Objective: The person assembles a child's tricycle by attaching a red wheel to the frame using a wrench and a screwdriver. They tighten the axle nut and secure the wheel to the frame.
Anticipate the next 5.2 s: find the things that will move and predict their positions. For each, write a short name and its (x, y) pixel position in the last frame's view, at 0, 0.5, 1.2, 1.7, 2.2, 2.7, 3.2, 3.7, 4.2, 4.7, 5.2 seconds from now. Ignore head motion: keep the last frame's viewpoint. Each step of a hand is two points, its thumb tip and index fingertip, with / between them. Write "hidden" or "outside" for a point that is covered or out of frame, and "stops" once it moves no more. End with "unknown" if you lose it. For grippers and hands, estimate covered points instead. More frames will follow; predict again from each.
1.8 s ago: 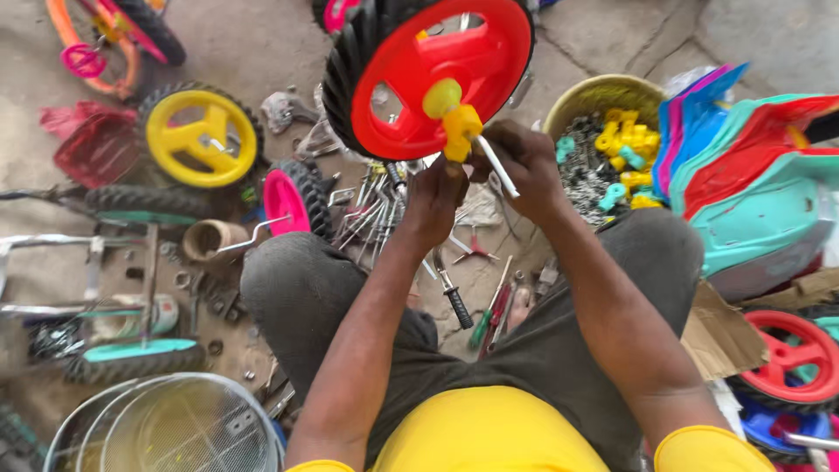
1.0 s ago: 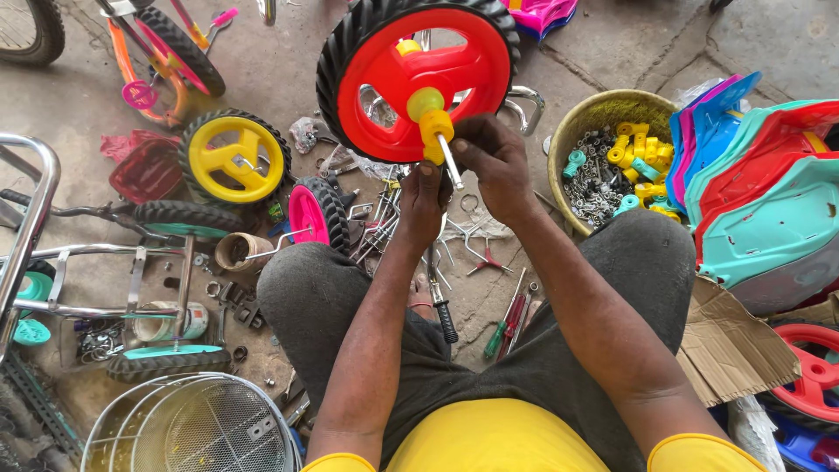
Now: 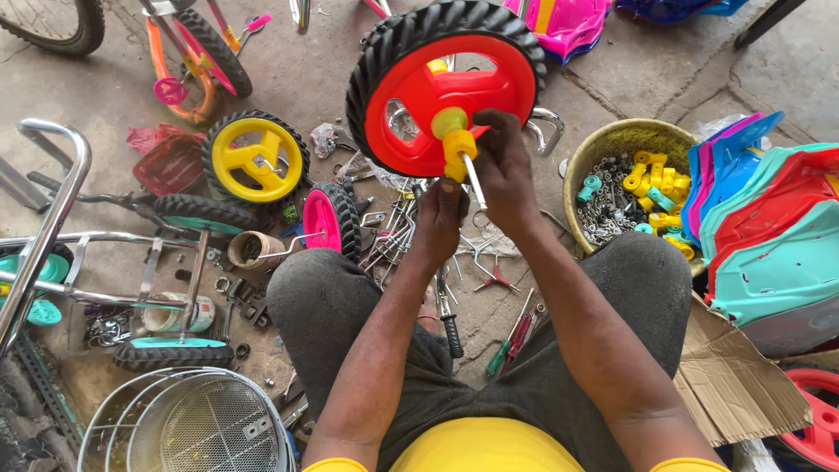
red wheel with black tyre on chrome fork: (446, 92) (461, 107) (573, 193) (578, 190) (539, 181) (438, 93) (451, 100) (451, 99) (447, 108) (436, 107) (457, 117)
metal pliers: hidden hidden hidden hidden hidden (535, 233) (532, 246) (535, 190) (571, 189) (487, 206) (536, 208)
left hand: (448, 180)/(460, 206) (456, 188)/(480, 198) (550, 244)/(562, 237) (550, 248)/(561, 244) (526, 241)/(535, 243) (457, 171)/(453, 154) (448, 178)/(448, 166) (453, 174)/(453, 166) (443, 176)/(443, 169) (438, 174)/(440, 168) (445, 183)/(445, 177)
right hand: (476, 154)/(479, 126) (489, 157)/(483, 153) (614, 228)/(601, 219) (555, 259)/(572, 235) (535, 244)/(553, 225) (535, 264)/(545, 250) (524, 260)/(537, 256) (504, 230)/(514, 174) (538, 206)/(544, 176) (489, 233)/(484, 201) (510, 239)/(515, 226)

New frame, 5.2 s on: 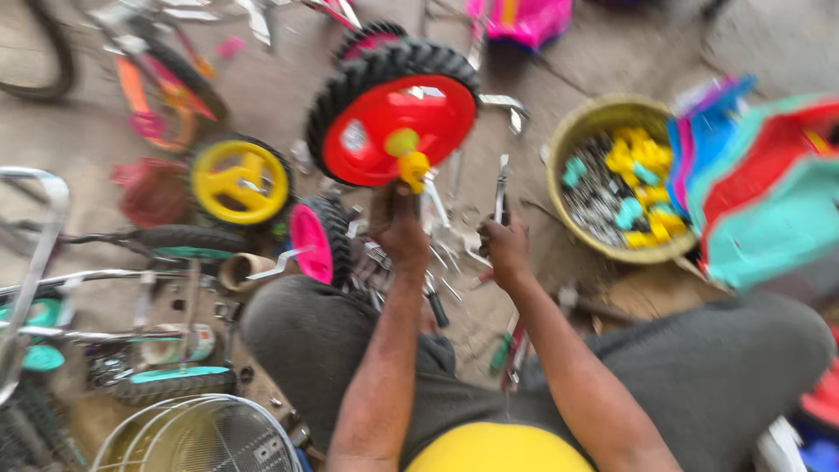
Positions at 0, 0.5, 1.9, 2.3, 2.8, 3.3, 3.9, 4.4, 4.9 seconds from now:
red wheel with black tyre on chrome fork: (393, 118) (431, 155) stops
metal pliers: (502, 194) (514, 261) stops
left hand: (399, 185)/(399, 178) (430, 219)/(427, 213) (527, 226)/(523, 227) (526, 227)/(522, 228) (525, 230)/(522, 231) (530, 232)/(525, 234) (533, 231)/(529, 232) (547, 214)/(559, 226) (534, 221)/(541, 221)
right hand: (483, 229)/(487, 214) (537, 216)/(543, 208) (606, 216)/(607, 216) (609, 221)/(610, 217) (612, 219)/(606, 214) (611, 225)/(601, 221) (599, 226)/(609, 232) (568, 215)/(567, 216) (571, 214)/(570, 211)

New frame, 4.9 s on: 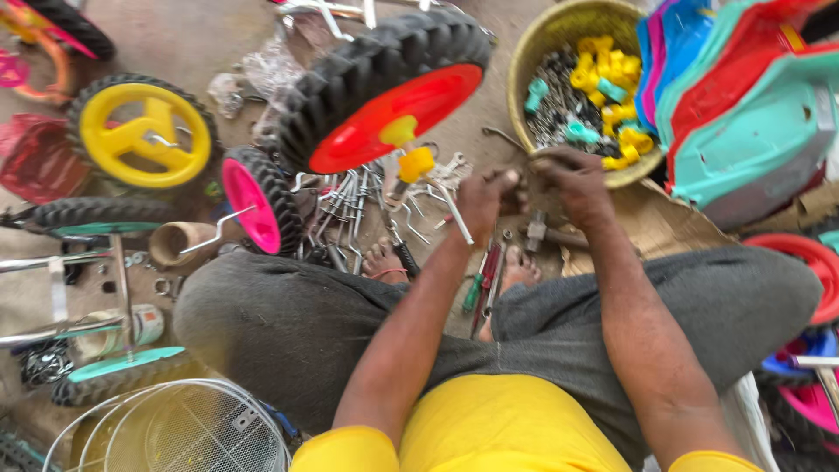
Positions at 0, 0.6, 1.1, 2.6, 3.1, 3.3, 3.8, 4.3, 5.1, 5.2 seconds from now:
red wheel with black tyre on chrome fork: (380, 94) (387, 91) (388, 90) (377, 99) (394, 96) (394, 100) (400, 93) (396, 95) (369, 63) (369, 60)
red-handled screwdriver: (489, 273) (487, 273) (491, 270) (544, 134) (570, 134) (561, 134) (561, 129) (553, 127) (598, 127) (606, 113)
left hand: (514, 173)/(521, 171) (391, 180)/(392, 170) (400, 182)/(396, 169) (400, 185)/(398, 172) (404, 187)/(386, 173) (402, 180)/(396, 179) (408, 190)/(398, 180) (428, 184)/(404, 171) (408, 130)/(388, 123) (394, 131)/(381, 122)
right hand: (551, 160)/(550, 155) (483, 240)/(501, 225) (500, 237)/(507, 216) (596, 112)/(603, 86) (634, 111)/(631, 96) (626, 111)/(627, 96) (619, 109)/(622, 88) (605, 112)/(597, 103) (635, 118)/(630, 111) (646, 113)/(634, 108)

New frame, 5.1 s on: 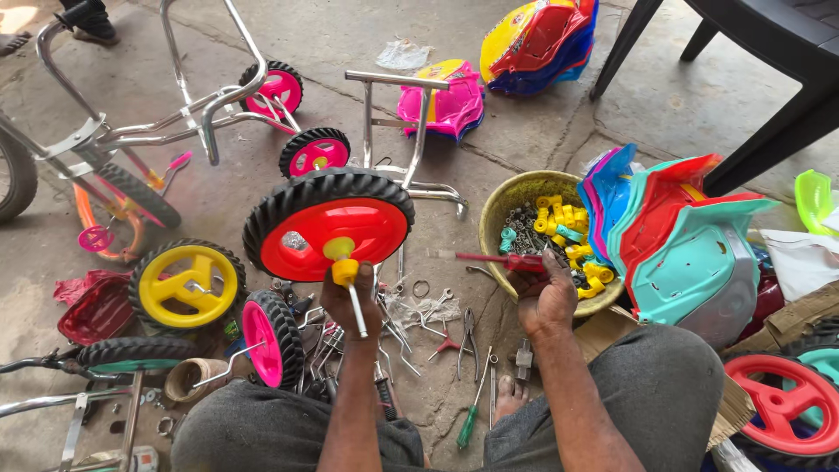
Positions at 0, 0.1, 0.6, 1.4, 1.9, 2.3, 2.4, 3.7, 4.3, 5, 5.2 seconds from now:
red wheel with black tyre on chrome fork: (330, 226) (330, 224) (262, 206) (293, 195) (300, 196) (308, 204) (307, 203) (300, 207) stops
red-handled screwdriver: (511, 262) (513, 252) (434, 266) (384, 281) (386, 290) (389, 292) (393, 299) (386, 297) (387, 300) (381, 307) (380, 300)
left hand: (365, 267)/(354, 263) (355, 268)/(349, 263) (271, 246)/(253, 247) (293, 245)/(268, 242) (301, 248)/(272, 246) (301, 253)/(279, 255) (300, 255)/(278, 257) (293, 256)/(272, 252) (292, 259)/(272, 259) stops
right hand: (549, 256)/(546, 250) (554, 251)/(547, 248) (447, 295)/(438, 271) (405, 297)/(397, 269) (407, 308)/(393, 283) (410, 298)/(410, 270) (413, 310)/(410, 283) (403, 312)/(407, 287) (404, 314)/(406, 292) (394, 314)/(395, 303) (395, 322)/(396, 303)

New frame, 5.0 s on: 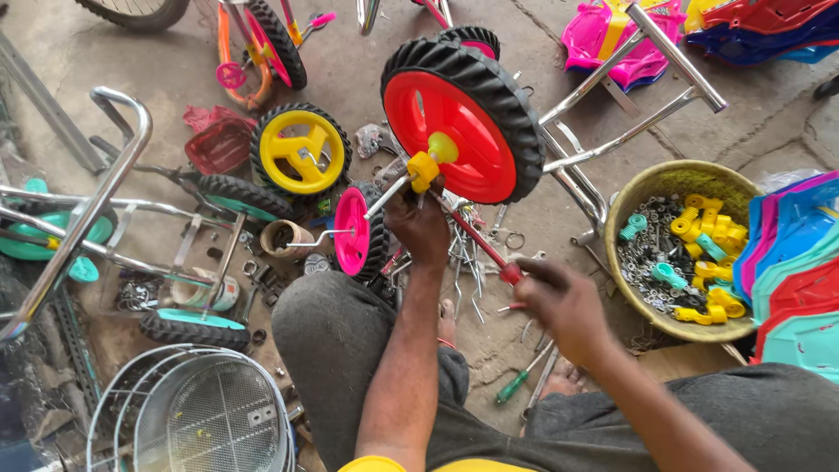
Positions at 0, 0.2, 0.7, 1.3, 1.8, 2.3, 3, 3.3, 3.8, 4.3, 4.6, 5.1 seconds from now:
red wheel with black tyre on chrome fork: (460, 122) (459, 118) (455, 120) (449, 134) (443, 147) (446, 149) (437, 157) (436, 148) (439, 149) (406, 157) (406, 186) (396, 207)
red-handled screwdriver: (506, 267) (507, 259) (498, 269) (497, 269) (490, 276) (495, 273) (489, 275) (489, 273) (491, 279) (553, 251) (530, 236) (539, 239)
left hand: (431, 178)/(414, 169) (428, 181)/(413, 174) (427, 177)/(413, 159) (419, 194)/(408, 174) (415, 199)/(412, 187) (420, 203)/(410, 182) (411, 205)/(402, 186) (412, 203)/(397, 183) (384, 197)/(378, 177) (370, 63)/(362, 47) (468, 147)/(421, 154) (422, 164)/(415, 161)
right hand: (520, 282)/(522, 269) (515, 289)/(522, 270) (516, 282)/(515, 256) (506, 291)/(511, 263) (508, 286)/(505, 272) (515, 279)/(512, 262) (511, 278)/(510, 261) (500, 278)/(498, 267) (517, 284)/(496, 276) (565, 278)/(566, 250) (539, 265)/(551, 232) (548, 263)/(556, 234)

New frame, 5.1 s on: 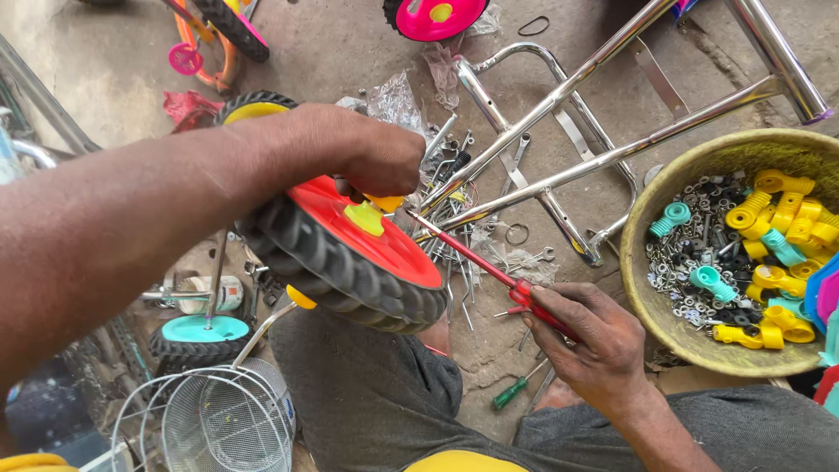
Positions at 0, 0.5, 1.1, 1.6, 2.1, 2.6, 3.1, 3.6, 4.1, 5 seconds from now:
red wheel with black tyre on chrome fork: (349, 252) (361, 254) (361, 249) (360, 251) (359, 246) (356, 249) (361, 259) (375, 248) (363, 258) (355, 232)
red-handled screwdriver: (516, 290) (524, 288) (507, 285) (507, 287) (506, 284) (505, 285) (502, 291) (503, 281) (492, 287) (499, 276)
left hand: (374, 194)/(368, 188) (395, 188)/(385, 190) (409, 180)/(400, 186) (424, 182)/(400, 183) (434, 182)/(398, 179) (440, 192)/(403, 182) (419, 182)/(409, 177) (415, 174)/(409, 171) (404, 178)/(396, 176) (414, 177)/(379, 178)
right hand: (530, 319)/(537, 287) (533, 317)/(541, 285) (513, 313)/(522, 290) (518, 320)/(512, 289) (519, 316)/(520, 290) (517, 312)/(525, 282) (529, 288)/(530, 270) (517, 309)/(517, 281) (513, 297)/(508, 284) (507, 310)/(512, 275)

